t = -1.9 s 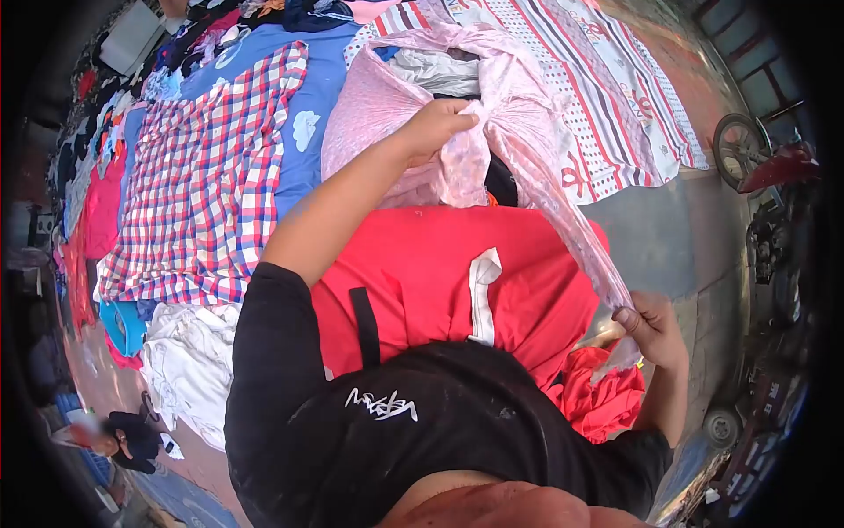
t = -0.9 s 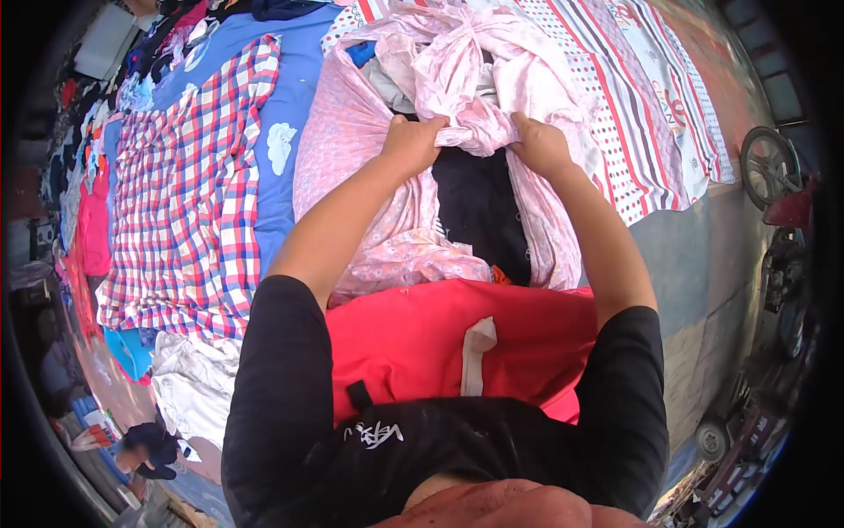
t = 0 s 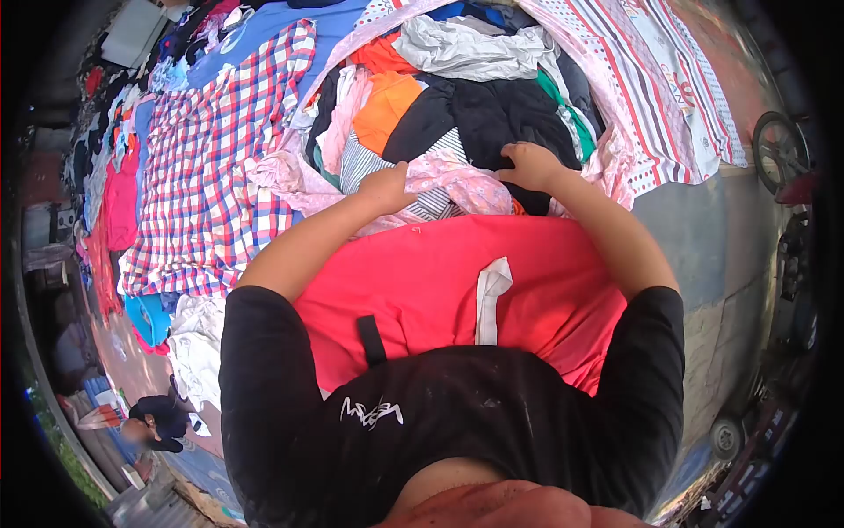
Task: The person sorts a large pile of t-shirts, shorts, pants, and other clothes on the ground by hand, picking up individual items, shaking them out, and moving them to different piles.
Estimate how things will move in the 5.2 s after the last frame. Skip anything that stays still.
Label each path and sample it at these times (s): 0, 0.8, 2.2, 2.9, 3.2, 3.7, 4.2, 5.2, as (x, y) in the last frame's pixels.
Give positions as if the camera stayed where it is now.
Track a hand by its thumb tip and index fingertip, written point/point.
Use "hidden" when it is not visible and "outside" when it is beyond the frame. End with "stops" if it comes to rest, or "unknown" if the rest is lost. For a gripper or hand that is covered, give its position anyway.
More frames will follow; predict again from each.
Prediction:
pink patterned wrapping sheet: (442, 180) (345, 216) (287, 192) stops
black garment with striped cuffs: (498, 125) (498, 125) (428, 181) (449, 180) (396, 165) (150, 205) (200, 185) (200, 185)
black shorts: (425, 119) (425, 119) (425, 119) (425, 119) (425, 119) (425, 119) (473, 127) (476, 136)
left hand: (412, 192)/(402, 175) (445, 264)/(443, 248) (378, 160)/(398, 140) (426, 184)/(416, 164) (309, 137)/(311, 113) (227, 185)/(234, 176) (432, 195)/(431, 166) (404, 136)/(410, 141)
right hand: (500, 174)/(507, 156) (459, 275)/(458, 267) (498, 188)/(489, 172) (509, 181)/(510, 168) (525, 161)/(524, 152) (504, 166)/(504, 158) (530, 145)/(552, 142) (567, 137)/(554, 102)

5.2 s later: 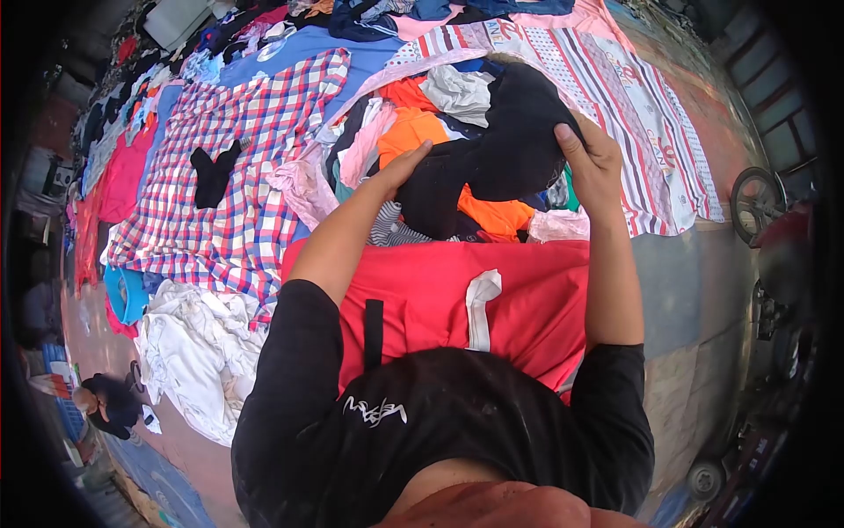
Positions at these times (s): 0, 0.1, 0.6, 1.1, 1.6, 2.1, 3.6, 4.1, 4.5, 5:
black shorts: (491, 152) (507, 161) (465, 188) (468, 169) (483, 190) (231, 88) (192, 161) stops
orange polo shirt: (410, 136) (410, 136) (410, 136) (410, 136) (410, 136) (410, 136) (573, 200) (568, 127) (523, 164) (460, 158)
left hand: (432, 149)/(432, 159) (454, 167)/(460, 179) (387, 144)/(439, 149) (421, 175)/(442, 161) (456, 183)/(442, 177) (153, 75)/(166, 73) (425, 177)/(424, 168) (395, 139)/(405, 136) (334, 89)/(351, 82) (423, 204)/(416, 190)
right hand: (558, 127)/(552, 111) (572, 143)/(567, 127) (548, 201)/(538, 192) (534, 152)/(514, 149) (495, 168)/(494, 163) (527, 159)/(526, 153) (710, 145)/(698, 127) (761, 177)/(753, 149) (706, 96)/(696, 83) (494, 212)/(496, 201)

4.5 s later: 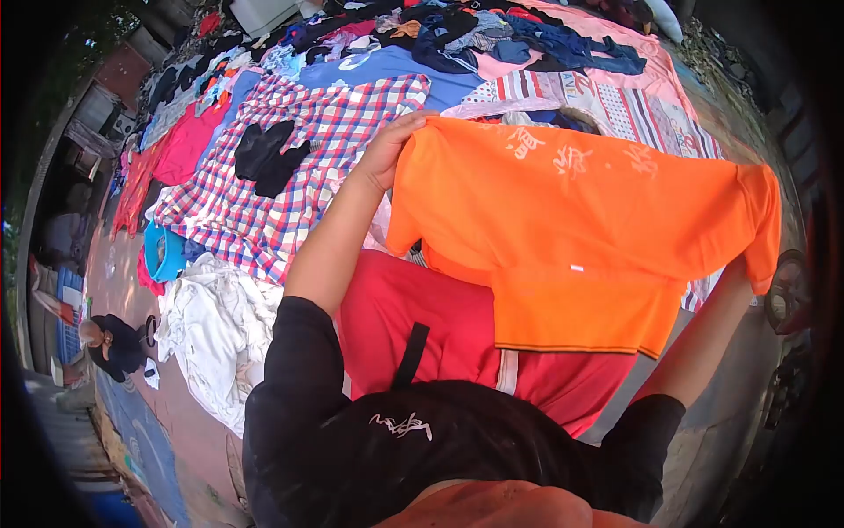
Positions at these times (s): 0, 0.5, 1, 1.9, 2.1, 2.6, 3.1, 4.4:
orange polo shirt: (580, 224) (522, 207) (521, 208) (523, 211) (526, 209) (520, 202) (446, 313) (532, 202)
left hand: (424, 121)/(440, 117) (480, 244)/(476, 230) (476, 267)/(472, 261) (485, 248)/(481, 251) (504, 240)/(500, 245) (518, 275)/(520, 270) (488, 289)/(490, 284) (550, 93)/(558, 81)
right hand: (754, 180)/(747, 165) (544, 265)/(548, 255) (534, 278)/(538, 270) (528, 272)/(533, 261) (523, 259)/(528, 244) (542, 217)/(538, 240) (470, 457)/(468, 451) (544, 229)/(585, 204)

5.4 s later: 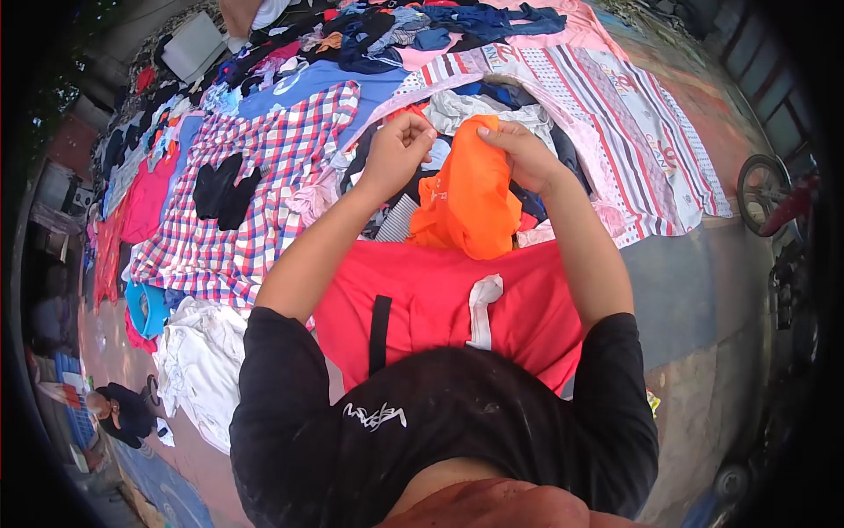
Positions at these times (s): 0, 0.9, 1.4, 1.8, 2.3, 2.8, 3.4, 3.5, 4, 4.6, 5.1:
orange polo shirt: (471, 191) (485, 154) (447, 167) (480, 178) (483, 153) (494, 144) (466, 195) (463, 201) (477, 191) (470, 164) (449, 271)
left hand: (432, 134)/(431, 134) (446, 198)/(472, 182) (324, 82)/(315, 61) (394, 129)/(384, 115) (499, 245)/(511, 228) (463, 184)/(459, 181) (502, 226)/(511, 221) (496, 222)/(507, 215) (401, 198)/(417, 185) (471, 174)/(470, 171) (435, 166)/(425, 165)
right hand: (479, 134)/(467, 135) (542, 124)/(533, 81) (541, 244)/(542, 219) (571, 136)/(525, 115) (537, 132)/(483, 79) (559, 88)/(525, 63) (486, 188)/(454, 125) (489, 203)/(458, 122) (568, 112)/(569, 118) (533, 115)/(550, 83) (461, 301)/(454, 302)

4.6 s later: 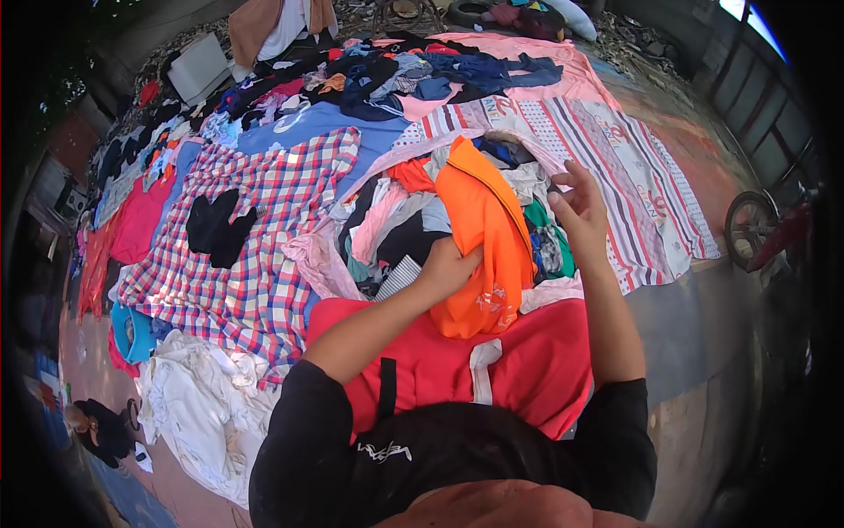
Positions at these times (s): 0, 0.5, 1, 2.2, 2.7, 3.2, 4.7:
orange polo shirt: (485, 244) (459, 345) (491, 11) hidden hidden (505, 100) (505, 100)
black garment with pink detail: (409, 242) (409, 242) (409, 242) (409, 242) (457, 244) (462, 217) (465, 249)
left hand: (483, 251)/(481, 247) (443, 234)/(432, 232) (439, 210)/(433, 204) (391, 203)/(397, 203) (393, 201)/(397, 203) (437, 236)/(428, 217) (424, 181)/(433, 173)
right hand: (550, 199)/(566, 163) (466, 369)/(457, 368) (510, 100)/(509, 91) (459, 272)/(461, 270) (444, 258)/(443, 252) (487, 181)/(490, 178) (538, 239)/(538, 236)

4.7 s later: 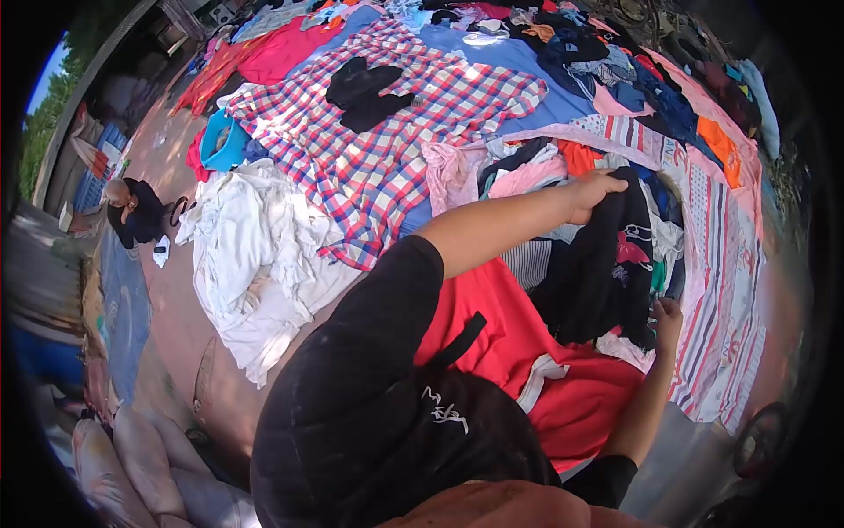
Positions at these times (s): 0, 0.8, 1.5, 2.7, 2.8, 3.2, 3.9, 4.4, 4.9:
black garment with pink detail: (600, 264) (389, 95) stops
navy and white striped garment: (527, 261) (522, 263) (685, 258) (606, 276) (608, 274) (611, 275) (596, 280) (595, 258) (624, 264)
left hand: (625, 185)/(633, 183) (529, 227)/(528, 217) (616, 248)/(613, 259) (559, 276)/(556, 265) (561, 282)/(559, 271) (565, 293)/(572, 279) (589, 224)/(594, 237) (579, 200)/(588, 207) (597, 221)/(606, 222)
right hand: (657, 302)/(658, 299) (540, 292)/(538, 283) (749, 235)/(749, 226) (594, 314)/(612, 309) (587, 315)/(608, 306) (587, 310)/(593, 309) (653, 284)/(664, 271) (586, 286)/(595, 270) (671, 270)/(663, 261)

